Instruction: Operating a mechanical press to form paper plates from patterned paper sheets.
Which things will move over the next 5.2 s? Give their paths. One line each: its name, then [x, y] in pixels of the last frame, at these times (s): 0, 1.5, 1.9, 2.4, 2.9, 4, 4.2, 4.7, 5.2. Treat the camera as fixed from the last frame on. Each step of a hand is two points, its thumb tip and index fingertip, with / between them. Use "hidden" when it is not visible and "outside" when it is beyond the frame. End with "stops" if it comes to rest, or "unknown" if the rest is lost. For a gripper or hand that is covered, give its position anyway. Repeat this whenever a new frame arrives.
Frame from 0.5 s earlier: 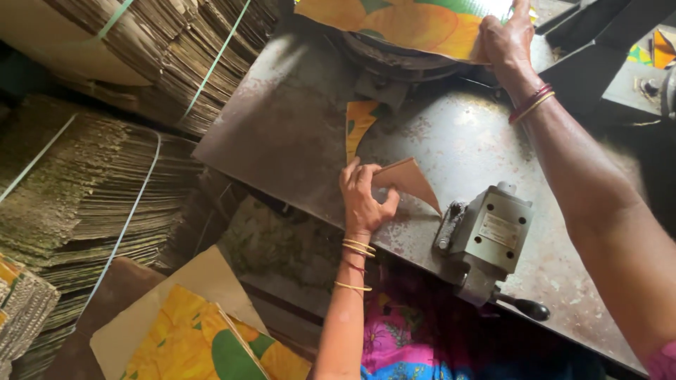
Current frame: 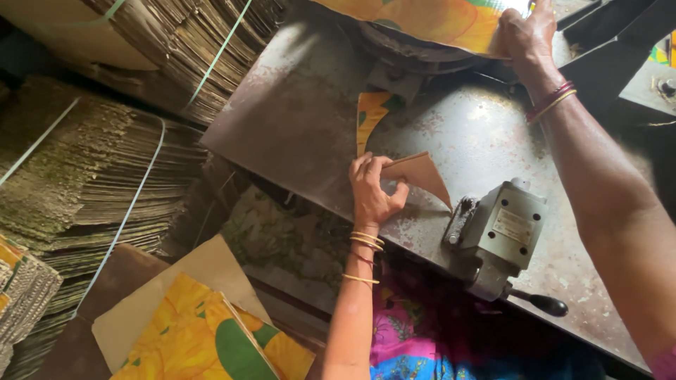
yellow and green patterned paper sheet: [423, 19] [422, 52] stops
curved paper offcuts: [404, 165] outside outside outside outside outside outside outside outside
black-handled valve lever: [545, 304] [477, 355] [482, 353] [476, 345] [481, 345] [480, 339] [480, 342] [494, 331] [494, 331]
left hand: [402, 180]/[389, 162] outside outside outside outside outside outside outside outside
right hand: [508, 14]/outside [484, 348]/[466, 336] [474, 353]/[464, 347] [467, 347]/[456, 334] [478, 352]/[466, 333] [479, 352]/[465, 329] [480, 354]/[467, 332] [496, 295]/[507, 266] outside

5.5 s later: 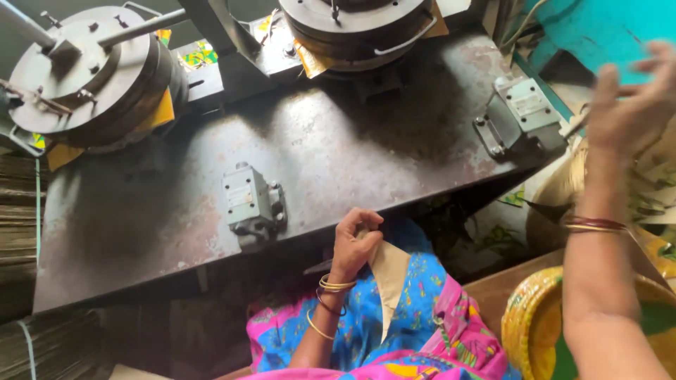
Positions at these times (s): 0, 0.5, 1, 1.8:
curved paper offcuts: [388, 272] [382, 251] [372, 235] [365, 196]
black-handled valve lever: [581, 122] [562, 30] [576, 28] [572, 30]
left hand: [375, 234]/[374, 224] [388, 203]/[387, 195] [377, 177]/[378, 179] [340, 108]/[342, 114]
right hand: [580, 72]/[621, 53] [543, 32]/[559, 20] [562, 21]/[568, 23] [562, 26]/[566, 30]

